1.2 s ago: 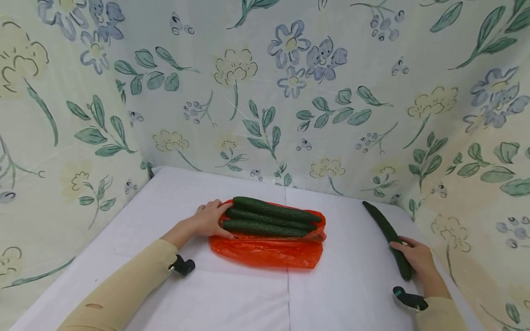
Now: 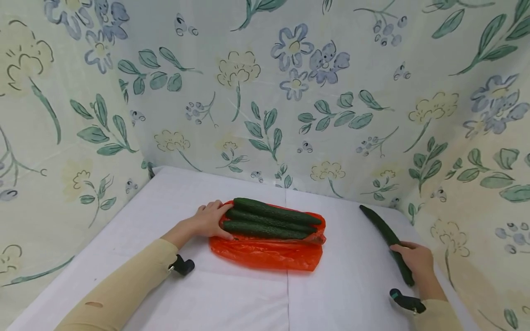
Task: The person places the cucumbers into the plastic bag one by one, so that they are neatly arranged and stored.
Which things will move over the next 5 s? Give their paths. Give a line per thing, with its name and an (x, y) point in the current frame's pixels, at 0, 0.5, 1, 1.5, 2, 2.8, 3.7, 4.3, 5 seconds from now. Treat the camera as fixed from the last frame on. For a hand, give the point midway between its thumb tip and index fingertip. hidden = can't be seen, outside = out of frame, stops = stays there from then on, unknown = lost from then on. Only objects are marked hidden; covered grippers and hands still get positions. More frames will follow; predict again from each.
long dark green cucumber: (392, 240) (384, 231) (378, 224) (367, 218) (351, 216) (323, 214) (288, 217) (276, 217) (271, 217)
right hand: (403, 246) (396, 238) (387, 230) (375, 223) (359, 219) (334, 219) (299, 219) (286, 220) (284, 222)

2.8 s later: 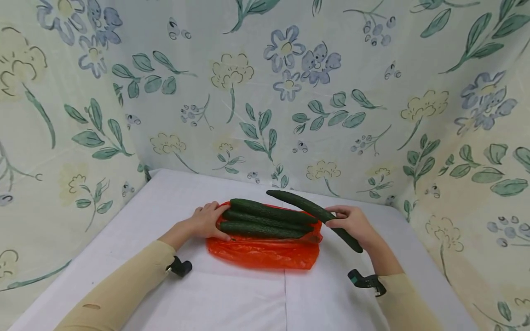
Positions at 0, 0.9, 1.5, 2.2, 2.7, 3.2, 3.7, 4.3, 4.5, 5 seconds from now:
long dark green cucumber: (319, 212) (284, 216) (272, 217) (267, 217) stops
right hand: (330, 217) (295, 218) (282, 219) (280, 221) (294, 215) (319, 227) (320, 238) (319, 242) (319, 241) (319, 236)

